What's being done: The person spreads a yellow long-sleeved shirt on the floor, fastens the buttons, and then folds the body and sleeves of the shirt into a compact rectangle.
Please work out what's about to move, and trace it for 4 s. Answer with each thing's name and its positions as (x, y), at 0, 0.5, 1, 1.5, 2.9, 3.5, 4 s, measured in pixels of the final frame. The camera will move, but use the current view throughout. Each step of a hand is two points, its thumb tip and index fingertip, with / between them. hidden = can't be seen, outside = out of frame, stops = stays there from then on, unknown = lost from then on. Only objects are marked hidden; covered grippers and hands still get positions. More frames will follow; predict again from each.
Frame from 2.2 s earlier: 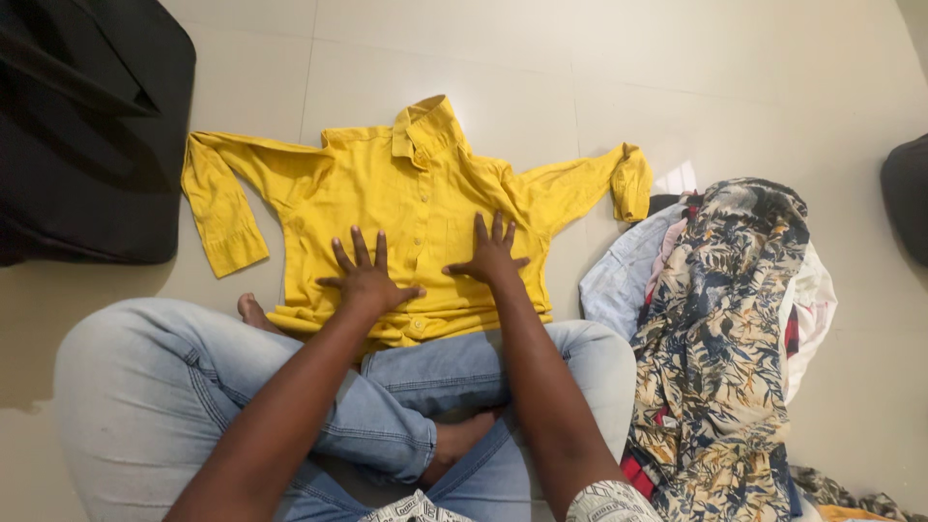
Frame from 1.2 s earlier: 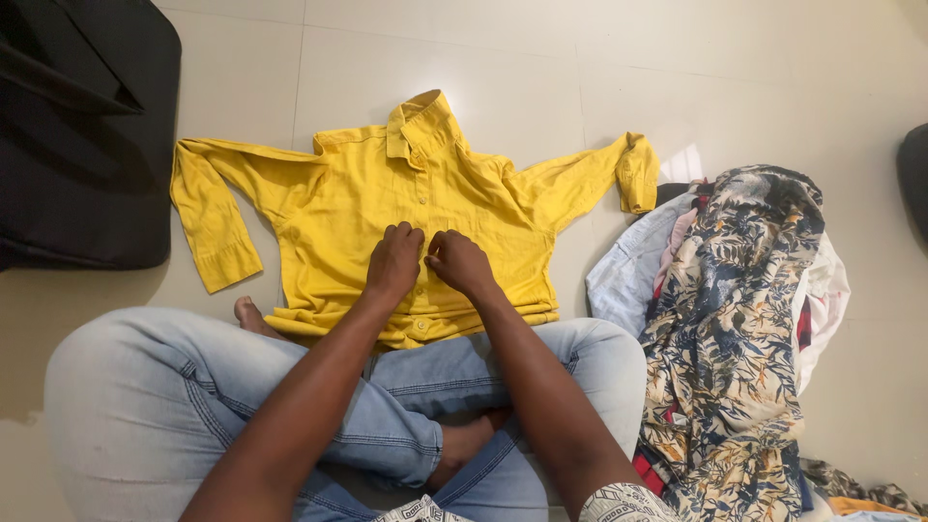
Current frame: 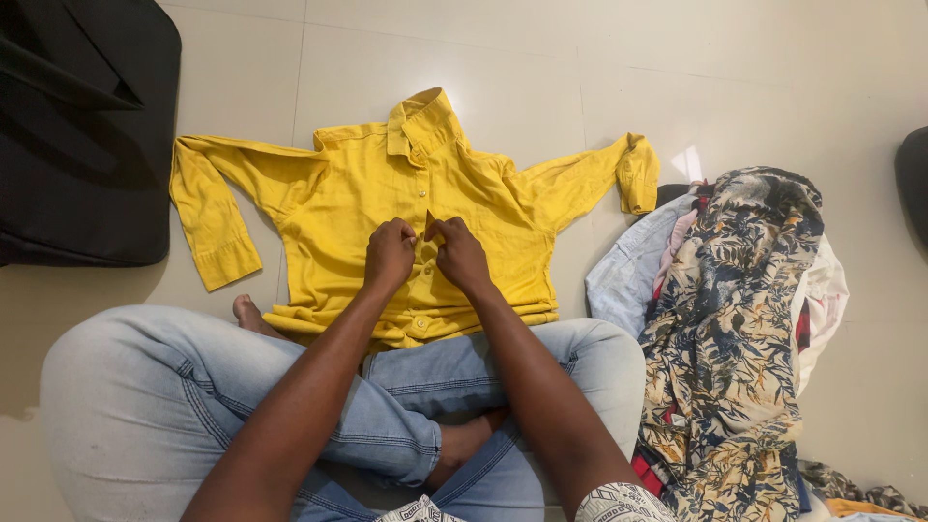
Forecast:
right hand: (445, 245)/(431, 229) (443, 241)/(432, 233) (429, 244)/(425, 232) (438, 243)/(429, 223) (461, 232)/(460, 218) (447, 241)/(447, 217) (451, 245)/(463, 203)

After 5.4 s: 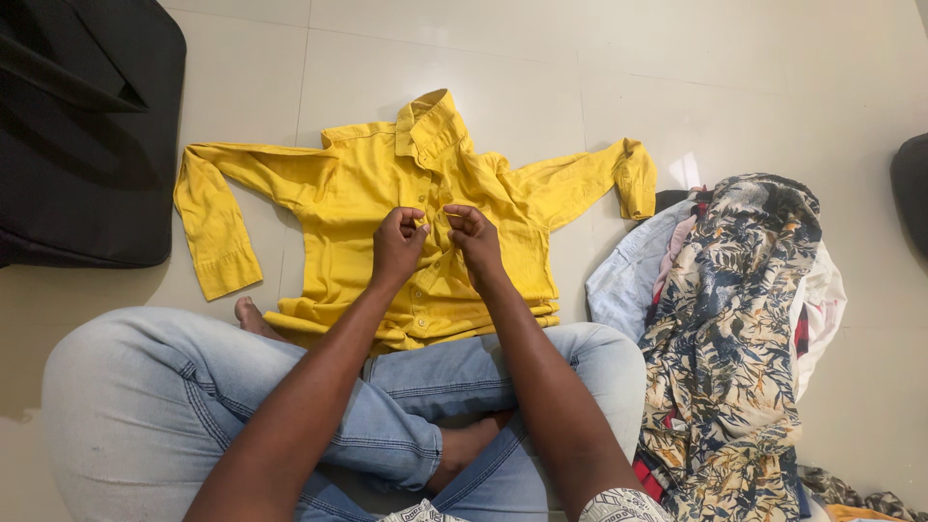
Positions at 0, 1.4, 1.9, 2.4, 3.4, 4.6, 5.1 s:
right hand: (451, 235)/(448, 209) (448, 229)/(446, 223) (439, 233)/(441, 221) (437, 236)/(441, 219) (436, 234)/(440, 224) stops

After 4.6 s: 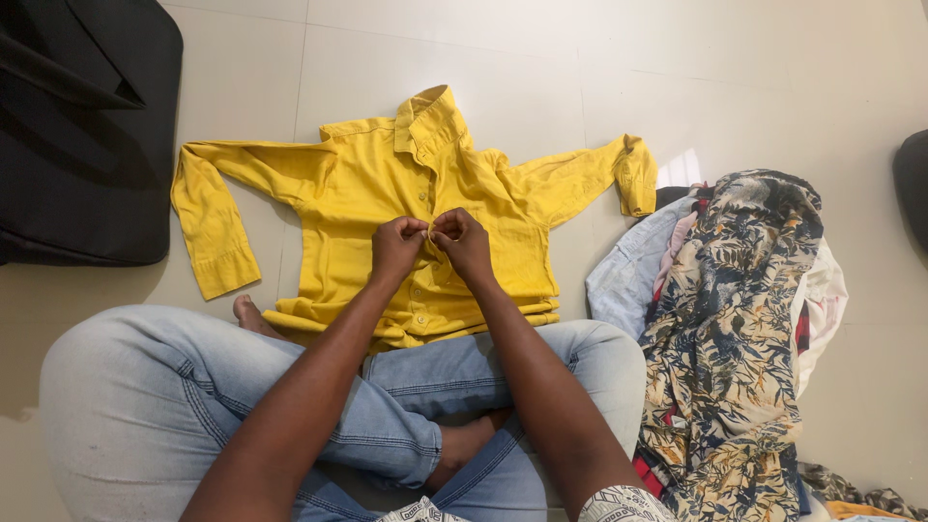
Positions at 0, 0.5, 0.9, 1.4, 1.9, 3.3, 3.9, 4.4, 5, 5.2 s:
yellow long-sleeved shirt: (428, 215) (425, 213) (426, 213) (428, 213) (423, 231) (426, 245) (424, 228) (425, 225) (427, 246) (429, 251)
left hand: (424, 230)/(424, 226) (426, 227)/(419, 229) (424, 229)/(418, 227) (423, 230)/(416, 222) (435, 267)/(389, 216) (426, 270)/(395, 239) (414, 242)/(415, 231) (420, 244)/(420, 236) (419, 242)/(418, 238) (427, 237)/(424, 234)
right hand: (433, 234)/(438, 225) (430, 235)/(435, 228) (431, 237)/(431, 230) (430, 234)/(434, 228) (454, 258)/(502, 208) (448, 264)/(465, 234) (423, 260)/(431, 241) (439, 253)/(428, 234) (445, 247)/(435, 231) (440, 241)/(436, 231)

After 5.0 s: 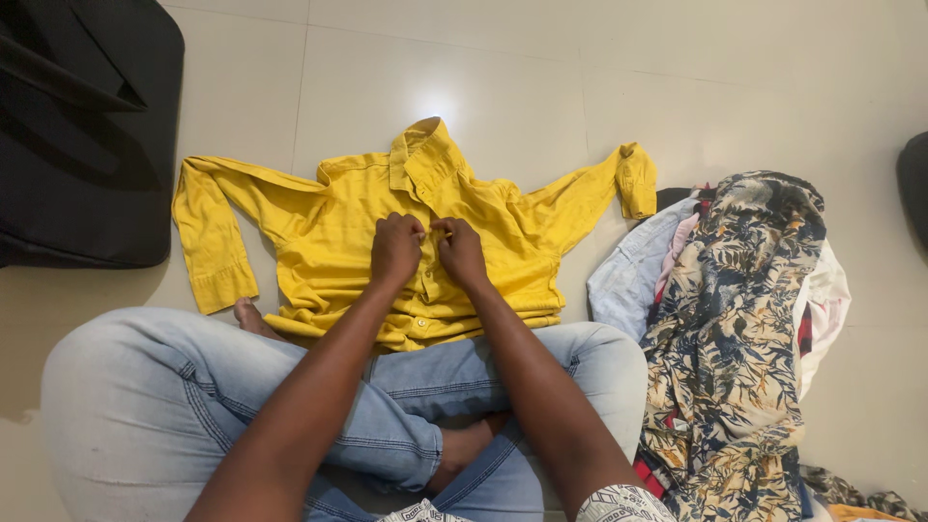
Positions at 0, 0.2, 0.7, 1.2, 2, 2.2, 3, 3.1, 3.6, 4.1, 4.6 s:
right hand: (445, 240)/(435, 225) (441, 234)/(436, 225) (431, 226)/(429, 228) (438, 224)/(436, 216) (435, 228)/(440, 212) (434, 226)/(440, 214) (437, 225)/(439, 215) (437, 224)/(439, 215) (432, 228)/(439, 219) stops

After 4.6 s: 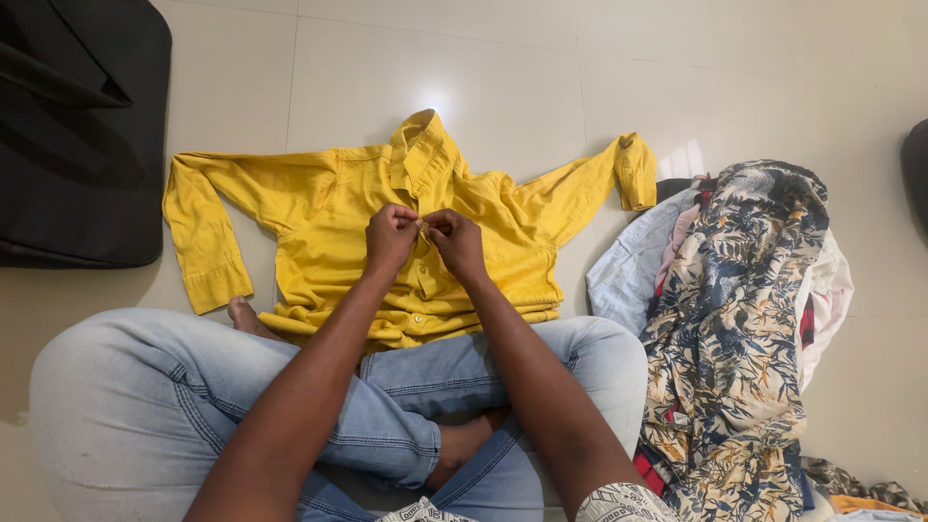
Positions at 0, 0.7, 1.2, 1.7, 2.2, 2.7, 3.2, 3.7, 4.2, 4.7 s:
yellow long-sleeved shirt: (423, 245) (425, 231) (375, 231) (400, 202) (398, 200) (398, 192) (331, 309) (387, 179) (382, 168) (414, 187)
left hand: (419, 221)/(413, 216) (421, 235)/(406, 199) (368, 166)/(334, 137) (362, 194)/(326, 173) (305, 296)/(304, 205) (266, 189)/(257, 142) (172, 145)/(176, 137) (333, 166)/(296, 104) (433, 323)/(448, 277) (369, 320)/(386, 323)
right hand: (428, 229)/(427, 221) (552, 201)/(570, 182) (390, 327)/(400, 259) (494, 224)/(484, 195) (456, 282)/(449, 265) (509, 257)/(504, 234) (400, 475)/(411, 464) (585, 185)/(601, 171) (536, 221)/(545, 202) (573, 279)/(579, 271)

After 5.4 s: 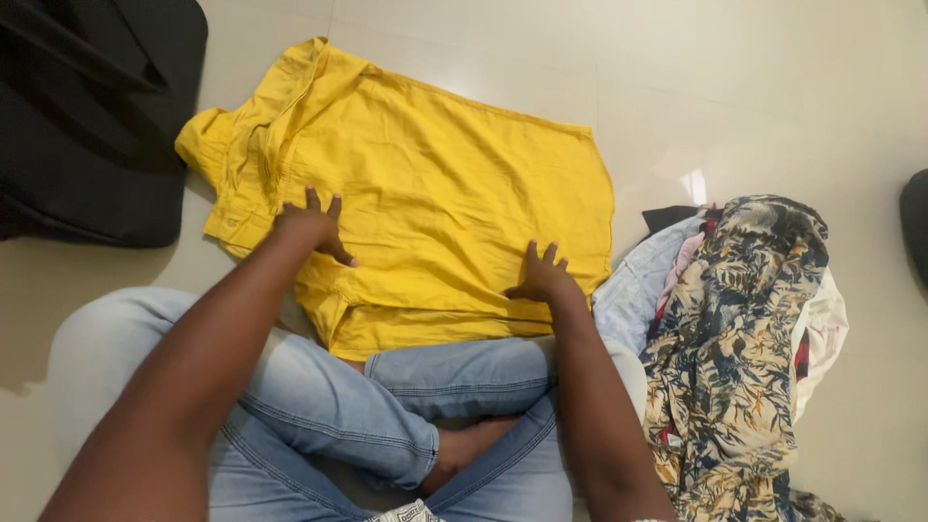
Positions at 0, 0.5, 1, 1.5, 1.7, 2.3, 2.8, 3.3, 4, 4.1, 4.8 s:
yellow long-sleeved shirt: (413, 203) (419, 214) (417, 195) (409, 195) (409, 193) (415, 195) (435, 205) (437, 208) (427, 203) (425, 201) (420, 194)
left hand: (352, 260)/(334, 202) (301, 73)/(304, 59) (319, 178)/(289, 135) (320, 161)/(282, 123) (318, 161)/(280, 123) (320, 162)/(282, 127) (272, 193)/(222, 185) (302, 226)/(272, 211) (266, 257)/(285, 241) (269, 247)/(284, 236) (259, 233)/(275, 220)
right hand: (507, 295)/(536, 246) (508, 252)/(524, 232) (547, 216)/(573, 192) (521, 193)/(542, 164) (531, 183)/(547, 152) (566, 193)/(586, 170) (440, 308)/(446, 286) (462, 296)/(460, 287) (551, 293)/(553, 293) (557, 285)/(557, 284) (584, 296)/(582, 290)

